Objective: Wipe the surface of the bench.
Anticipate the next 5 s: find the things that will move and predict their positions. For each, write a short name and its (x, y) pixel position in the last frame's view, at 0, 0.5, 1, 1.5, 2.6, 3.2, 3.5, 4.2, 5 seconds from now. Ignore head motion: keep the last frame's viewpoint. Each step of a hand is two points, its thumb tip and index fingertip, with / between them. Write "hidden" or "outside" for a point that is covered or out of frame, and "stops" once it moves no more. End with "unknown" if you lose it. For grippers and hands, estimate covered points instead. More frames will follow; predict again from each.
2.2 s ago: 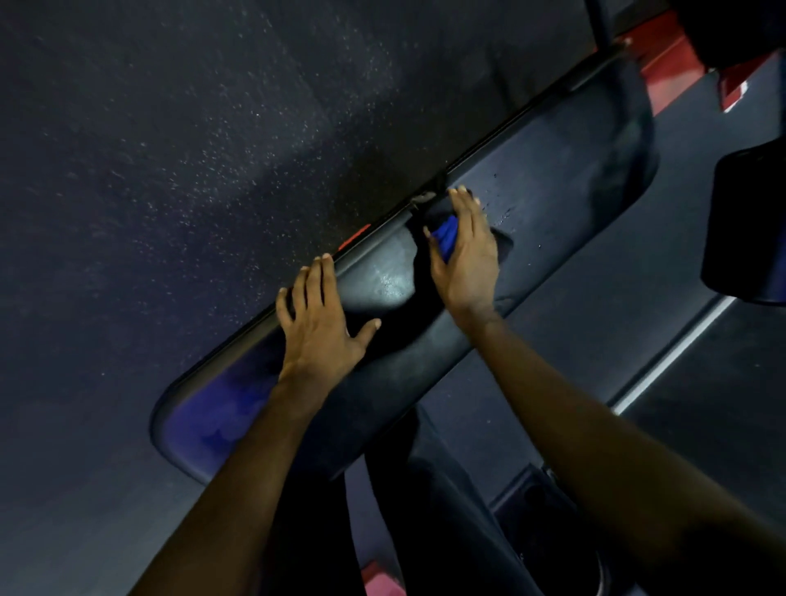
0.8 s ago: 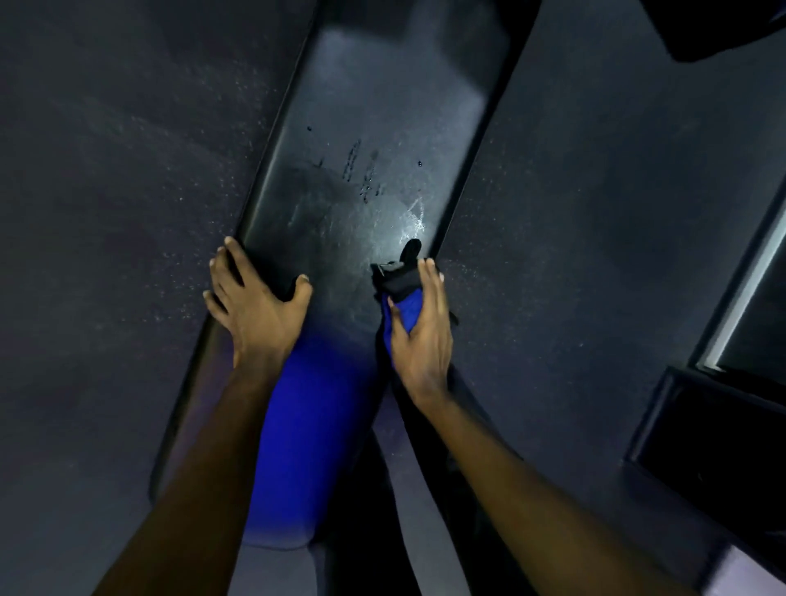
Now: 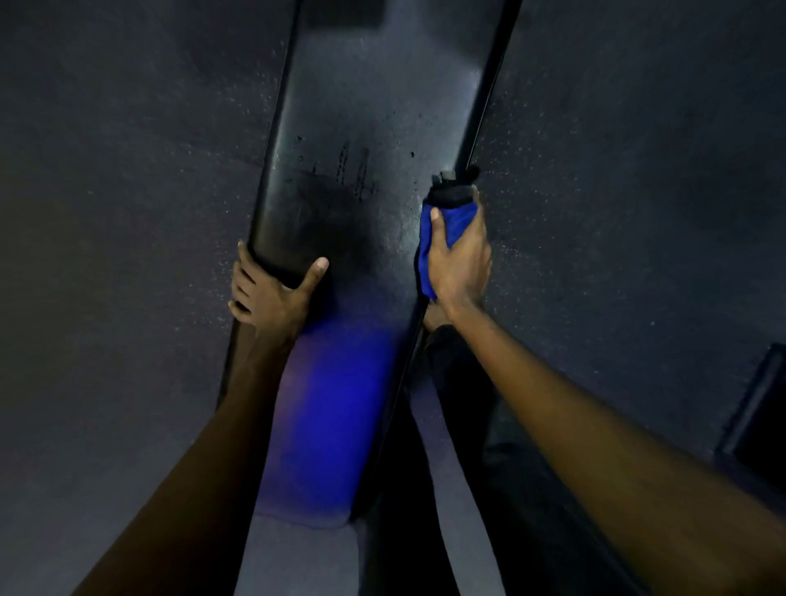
blue and black cleaning cloth: (451, 224) (434, 228) (389, 219) (302, 229) (241, 180) (308, 194) (319, 160) (410, 165) (460, 154)
left hand: (323, 260)/(239, 247) (322, 260)/(237, 246) (308, 290)/(239, 256) (302, 291)/(239, 264) (302, 288)/(241, 265) (307, 283)/(237, 251) (312, 260)/(242, 232) (317, 227)/(246, 202) (328, 183)/(254, 180)
right hand: (433, 225)/(472, 201) (438, 242)/(437, 185) (376, 240)/(393, 183) (310, 242)/(275, 202) (235, 206)/(247, 171) (300, 202)/(290, 153) (304, 173)/(313, 131) (407, 160)/(417, 113) (442, 150)/(486, 135)

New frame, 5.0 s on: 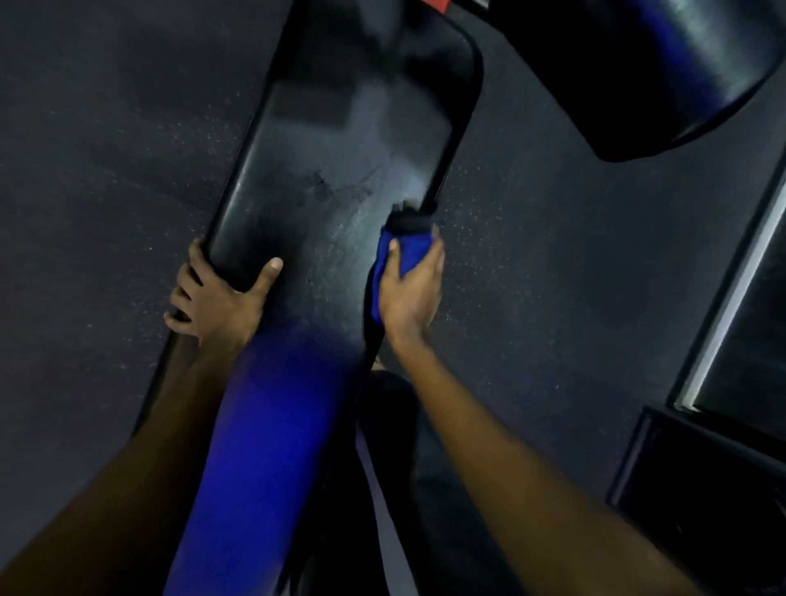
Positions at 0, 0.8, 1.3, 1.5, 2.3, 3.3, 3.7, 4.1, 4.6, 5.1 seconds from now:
blue and black cleaning cloth: (407, 248) (426, 248) (412, 260) (377, 286) (293, 177) (250, 142) (305, 140) (338, 156) (417, 184) (435, 177)
left hand: (277, 258)/(194, 243) (274, 257)/(192, 245) (275, 257)/(199, 241) (275, 257)/(193, 242) (272, 258)/(192, 247) (282, 248)/(198, 203) (284, 237)/(203, 204) (290, 237)/(203, 204) (315, 197)/(224, 156) (315, 186)/(224, 150)
right hand: (392, 245)/(431, 234) (414, 237)/(430, 247) (406, 250)/(435, 250) (374, 301)/(397, 252) (276, 183)/(285, 136) (240, 157)/(237, 110) (295, 146)/(305, 99) (332, 161)/(342, 114) (405, 177)/(442, 156) (427, 165)/(454, 163)

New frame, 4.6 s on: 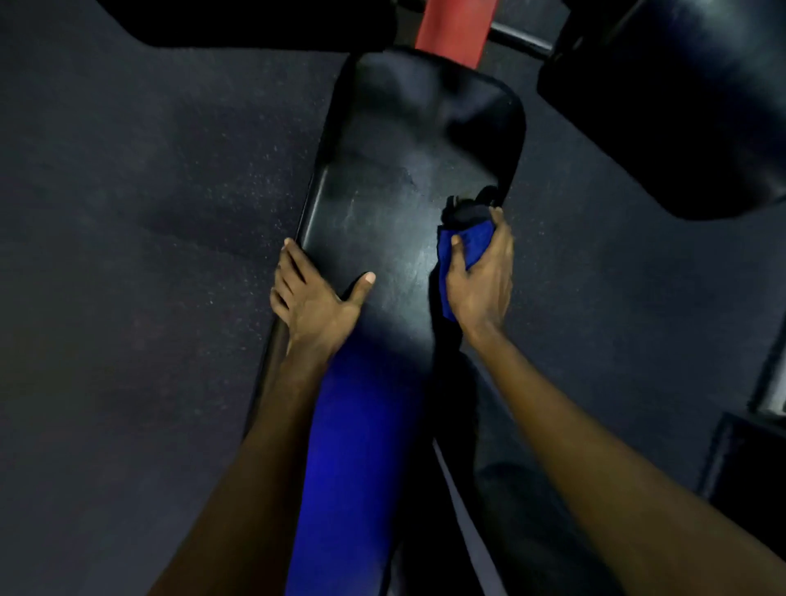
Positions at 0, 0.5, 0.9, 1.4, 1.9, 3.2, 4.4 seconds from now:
blue and black cleaning cloth: (468, 246) (485, 237) (481, 205) (432, 201) (404, 199) (341, 152) (380, 101)
left hand: (370, 271)/(283, 242) (368, 259)/(282, 237) (369, 259)/(282, 237) (372, 259)/(283, 235) (372, 262)/(279, 237) (371, 261)/(281, 239) (396, 228)/(302, 179)
right hand: (456, 242)/(491, 215) (478, 228)/(503, 218) (475, 205)/(504, 176) (436, 214)/(434, 165) (396, 215)/(407, 148) (338, 174)/(344, 125) (394, 133)/(404, 79)

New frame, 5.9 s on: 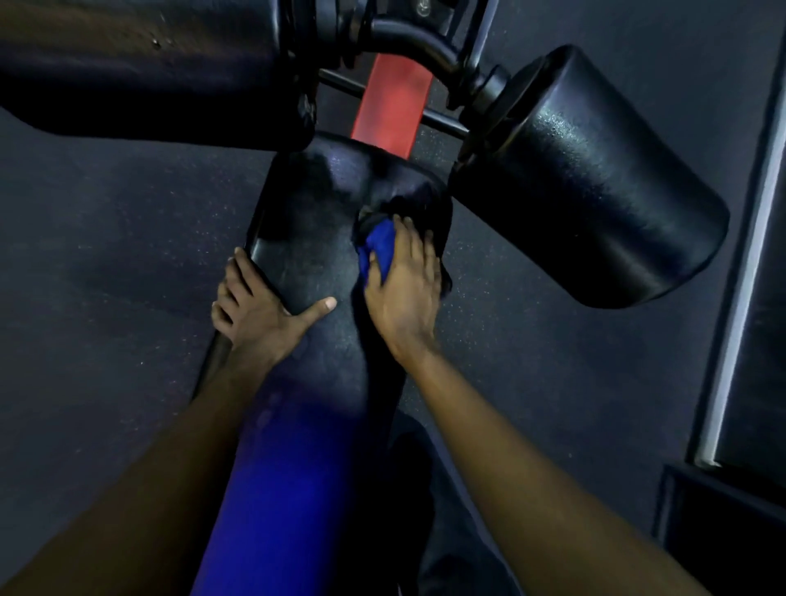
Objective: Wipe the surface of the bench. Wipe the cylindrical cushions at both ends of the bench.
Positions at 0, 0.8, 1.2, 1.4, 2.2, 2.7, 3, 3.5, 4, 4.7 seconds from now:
blue and black cleaning cloth: (379, 246) (427, 230) (415, 304) (412, 310) (529, 339) (659, 167) (655, 157) (686, 131) (696, 168) (611, 102)
black cylindrical roller cushion: (589, 182) (589, 182) (589, 182) (589, 182) (589, 182) (559, 173) (546, 173) (554, 193) (563, 194) (568, 190)
left hand: (337, 298)/(235, 253) (334, 299)/(235, 252) (331, 309)/(236, 249) (314, 321)/(234, 260) (364, 285)/(344, 249) (524, 174)/(471, 128) (533, 172)/(486, 155) (535, 200)/(465, 136) (521, 209)/(469, 166) (507, 201)/(465, 178)
right hand: (374, 257)/(400, 219) (420, 224)/(454, 222) (404, 298)/(434, 289) (402, 309)/(427, 304) (520, 351)/(554, 286) (659, 180)/(684, 129) (654, 185)/(669, 131) (680, 142)/(696, 136) (691, 173)/(717, 172) (598, 114)/(632, 94)

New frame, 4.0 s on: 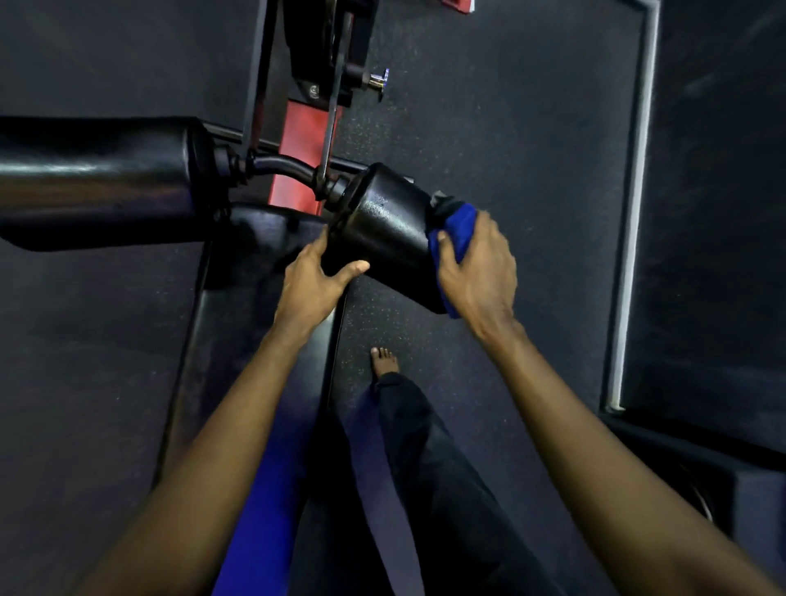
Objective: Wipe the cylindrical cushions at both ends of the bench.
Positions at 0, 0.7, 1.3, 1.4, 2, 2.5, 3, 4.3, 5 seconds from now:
blue and black cleaning cloth: (456, 231) (396, 202) (409, 206) (423, 210) (420, 210) (393, 189) (422, 207) (423, 216) (446, 239)
left hand: (365, 262)/(339, 232) (355, 258)/(335, 241) (358, 244)/(342, 237) (354, 250)/(333, 232) (367, 260)/(332, 207) (354, 255)/(327, 220) (368, 243)/(327, 219) (344, 238)/(329, 226) (370, 277)/(328, 223)
right hand: (450, 236)/(471, 231) (386, 213)/(410, 195) (401, 213)/(422, 201) (413, 213)/(433, 203) (413, 214)/(434, 202) (386, 197)/(408, 185) (410, 212)/(433, 203) (420, 227)/(443, 206) (434, 243)/(458, 216)

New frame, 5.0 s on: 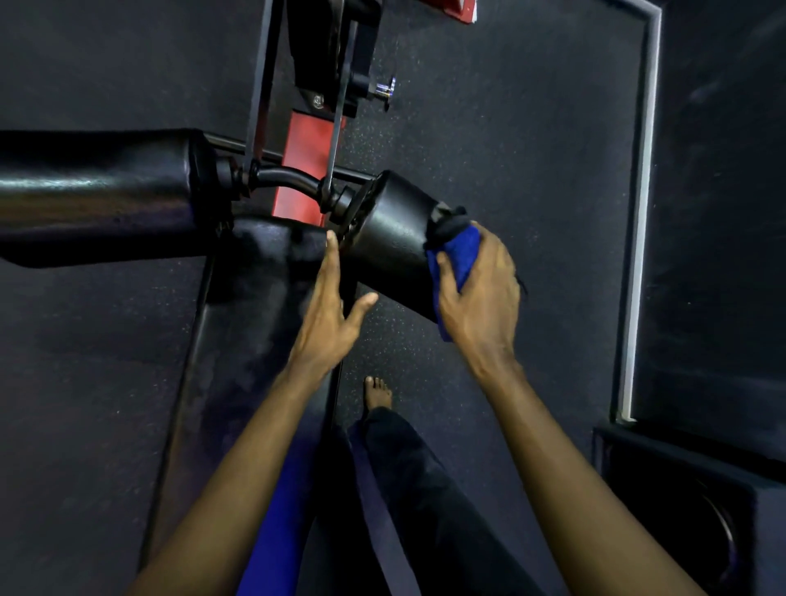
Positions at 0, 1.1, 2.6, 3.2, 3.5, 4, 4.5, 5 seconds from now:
blue and black cleaning cloth: (456, 252) (423, 224) (148, 153) (90, 160) (66, 176) (59, 145) (66, 130) (82, 130)
black cylindrical roller cushion: (418, 248) (415, 248) (278, 285) stops
black cylindrical roller cushion: (111, 197) (111, 197) (103, 196) (80, 196) (78, 196) (95, 200) (78, 198) (67, 193)
left hand: (376, 291)/(333, 236) (373, 253)/(342, 222) (20, 219)/outside (22, 235)/outside (36, 248)/outside (51, 269)/(39, 251) (40, 266)/outside (2, 236)/(11, 249)
right hand: (444, 256)/(469, 228) (415, 232)/(440, 208) (150, 172)/(147, 125) (87, 182)/(94, 130) (51, 194)/(47, 142) (42, 162)/(74, 123) (39, 147)/(82, 116) (61, 144)/(97, 113)

